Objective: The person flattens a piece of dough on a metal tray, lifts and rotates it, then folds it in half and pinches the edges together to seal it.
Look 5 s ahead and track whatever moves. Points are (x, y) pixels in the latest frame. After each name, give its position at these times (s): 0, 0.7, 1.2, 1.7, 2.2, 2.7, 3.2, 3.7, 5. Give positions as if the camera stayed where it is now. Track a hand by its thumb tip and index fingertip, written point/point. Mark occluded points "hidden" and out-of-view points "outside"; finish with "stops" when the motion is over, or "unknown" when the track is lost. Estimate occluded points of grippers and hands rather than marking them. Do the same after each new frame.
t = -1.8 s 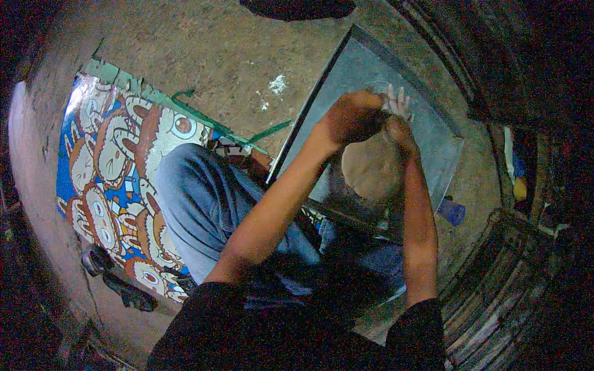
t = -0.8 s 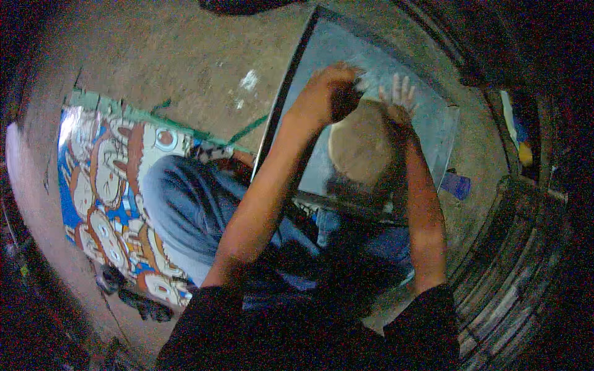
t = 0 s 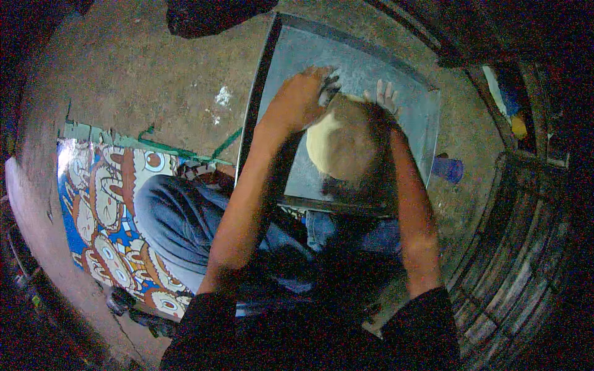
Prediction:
left hand: (327, 99)/(330, 69) (328, 98)/(336, 78) (335, 96)/(335, 81) (341, 96)/(338, 72) (338, 98)/(336, 75) (328, 91)/(325, 68) (329, 88)/(318, 70) (329, 94)/(321, 73) (341, 127)/(352, 105)
right hand: (373, 104)/(378, 85) (374, 121)/(381, 104) (372, 123)/(377, 107) (365, 137)/(371, 121) (365, 107)/(364, 91) (359, 95)/(362, 79) (357, 110)/(361, 91) (356, 127)/(359, 107) (348, 129)/(355, 113)

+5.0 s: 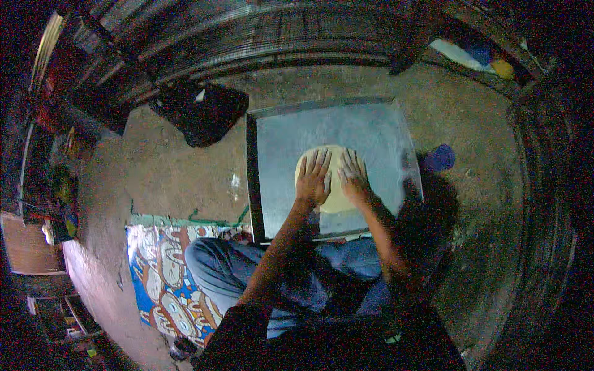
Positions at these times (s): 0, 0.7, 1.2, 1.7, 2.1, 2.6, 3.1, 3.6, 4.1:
left hand: (329, 174)/(329, 154) (345, 175)/(341, 154) unknown
right hand: (338, 173)/(340, 158) (369, 170)/(370, 171) (311, 173)/(321, 152) (314, 178)/(324, 154) (335, 171)/(345, 151) (349, 160)/(359, 151) (348, 161)/(358, 154) (348, 165)/(356, 156) (356, 185)/(356, 168)

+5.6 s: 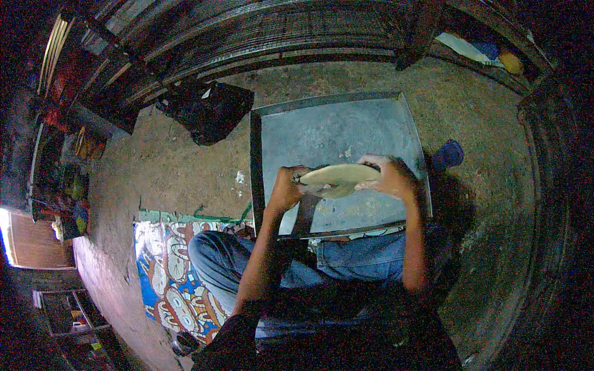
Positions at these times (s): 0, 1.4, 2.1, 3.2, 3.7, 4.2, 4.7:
pale yellow dough: (339, 178) (332, 181) (332, 179) (334, 178) (276, 285) (340, 272) (400, 313)
left hand: (320, 190)/(316, 175) (318, 194)/(316, 180) (322, 189)/(320, 166) (312, 163)/(300, 156) (262, 197)/(287, 179) (405, 217)/(374, 166) (347, 221)/(340, 178)
right hand: (361, 185)/(363, 168) (348, 191)/(352, 175) (345, 189)/(342, 172) (359, 174)/(376, 157) (263, 211)/(287, 181) (320, 226)/(337, 190) (353, 233)/(380, 188)

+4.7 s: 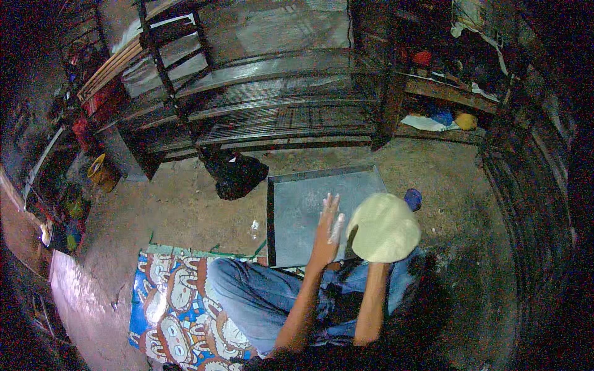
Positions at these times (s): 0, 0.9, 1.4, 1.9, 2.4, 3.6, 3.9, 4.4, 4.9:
pale yellow dough: (383, 227) (298, 232) (326, 219) (350, 217) (355, 225) (330, 226) (352, 223) (325, 234) (329, 226)
left hand: (344, 218)/(338, 197) (289, 245)/(302, 231) (338, 215)/(325, 192) (382, 219)/(363, 193) (388, 223)/(373, 197) (361, 230)/(353, 206) (353, 224)/(350, 205) (316, 225)/(327, 215) (336, 214)/(330, 200)
right hand: (349, 220)/(361, 194) (271, 252)/(274, 225) (298, 239)/(309, 210) (335, 243)/(347, 214) (341, 238)/(353, 209) (314, 231)/(323, 208) (314, 232)/(320, 210) (306, 244)/(304, 227) (328, 228)/(331, 216)

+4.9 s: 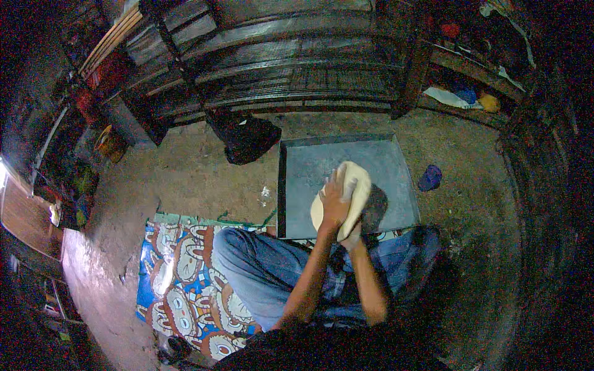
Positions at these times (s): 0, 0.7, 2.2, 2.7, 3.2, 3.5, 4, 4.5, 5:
pale yellow dough: (345, 199) (362, 206) (345, 202) (347, 204) (343, 201) (343, 200) (345, 197) (345, 194) (346, 199)
left hand: (354, 188)/(349, 172) (363, 179)/(354, 167) (334, 200)/(332, 189) (334, 212)/(318, 191) (332, 225)/(335, 208) (326, 224)/(330, 212) (336, 221)/(338, 206) (338, 213)/(341, 201) (336, 186)/(332, 176)
right hand: (344, 201)/(348, 189) (353, 202)/(359, 186) (361, 202)/(363, 190) (361, 214)/(374, 199) (362, 221)/(362, 208) (361, 215)/(364, 205) (361, 206)/(365, 201) (354, 215)/(353, 203) (351, 215)/(348, 207)

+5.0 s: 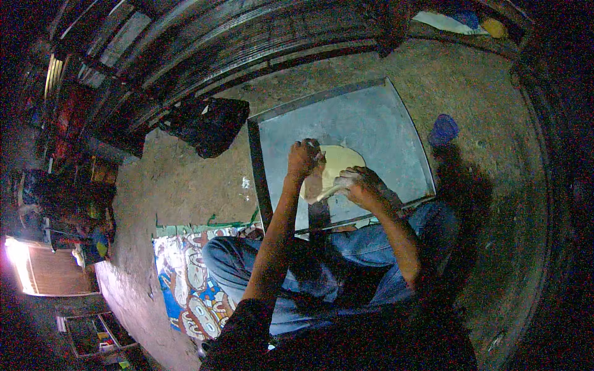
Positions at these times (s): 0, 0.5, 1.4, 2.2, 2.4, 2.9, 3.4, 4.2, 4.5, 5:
left hand: (320, 154)/(313, 143) (318, 155)/(316, 145) (327, 177)/(322, 164) (325, 176)/(320, 161) (330, 180)/(328, 159) (329, 185)/(326, 163) (326, 181)/(323, 164) (321, 176)/(320, 164) stops
right hand: (343, 189)/(337, 181) (342, 182)/(337, 174) (342, 170)/(338, 163) (341, 168)/(343, 157) (339, 171)/(341, 160) (349, 171)/(347, 160) (358, 173)/(354, 158) (363, 173)/(360, 158) (366, 169)/(361, 158) (368, 166)/(363, 159)

